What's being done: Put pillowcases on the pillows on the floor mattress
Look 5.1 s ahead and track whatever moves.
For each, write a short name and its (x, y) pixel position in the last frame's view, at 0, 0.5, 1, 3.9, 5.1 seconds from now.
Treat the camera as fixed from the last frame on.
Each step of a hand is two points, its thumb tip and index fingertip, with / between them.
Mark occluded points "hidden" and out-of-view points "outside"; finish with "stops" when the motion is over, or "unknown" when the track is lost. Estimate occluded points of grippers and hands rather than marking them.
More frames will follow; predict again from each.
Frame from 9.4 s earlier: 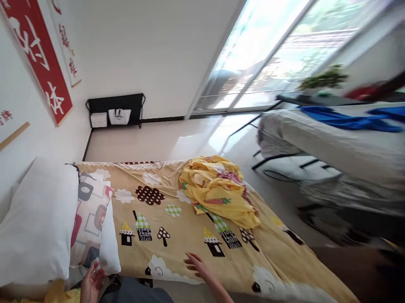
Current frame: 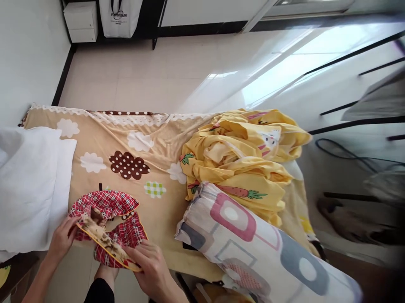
red plaid pillowcase: (109, 226) (128, 221) (145, 217) (131, 178) (138, 171)

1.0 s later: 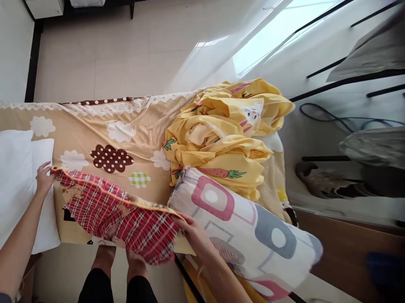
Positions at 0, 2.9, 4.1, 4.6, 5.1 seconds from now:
red plaid pillowcase: (120, 215) (115, 171) (119, 165) stops
left hand: (55, 167)/(53, 166) (64, 199)/(60, 198) (80, 151)/(76, 143) stops
right hand: (173, 218)/(171, 218) (142, 209)/(144, 212) (121, 147)/(123, 138) (126, 150)/(127, 142) (126, 150)/(127, 142)

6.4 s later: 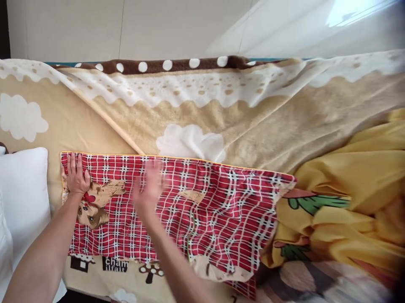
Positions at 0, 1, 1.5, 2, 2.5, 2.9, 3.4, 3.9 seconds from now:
red plaid pillowcase: (171, 215) (164, 216) (152, 211) (152, 208) (155, 206) (169, 218) (205, 220) (194, 211)
left hand: (87, 170)/(80, 156) (85, 186)/(74, 170) (75, 229)/(66, 215) (75, 231)/(65, 216) unknown
right hand: (138, 180)/(148, 163) (161, 229)/(168, 216) (134, 241)/(142, 231) (160, 271)/(151, 257) (210, 261)/(221, 248) (218, 279)/(238, 273) (267, 198)/(281, 178) (219, 282)/(242, 276)

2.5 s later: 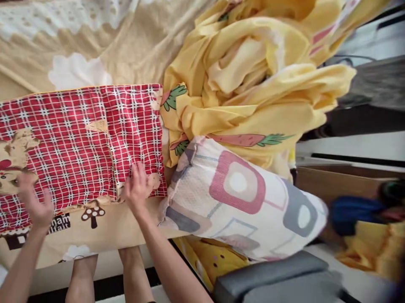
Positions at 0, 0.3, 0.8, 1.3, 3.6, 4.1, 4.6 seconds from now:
red plaid pillowcase: (79, 151) (86, 153) (102, 137) (100, 138) hidden hidden hidden
right hand: (129, 180)/(133, 166) (141, 194)/(150, 181) (137, 107)/(143, 93) (142, 195)/(152, 182) unknown

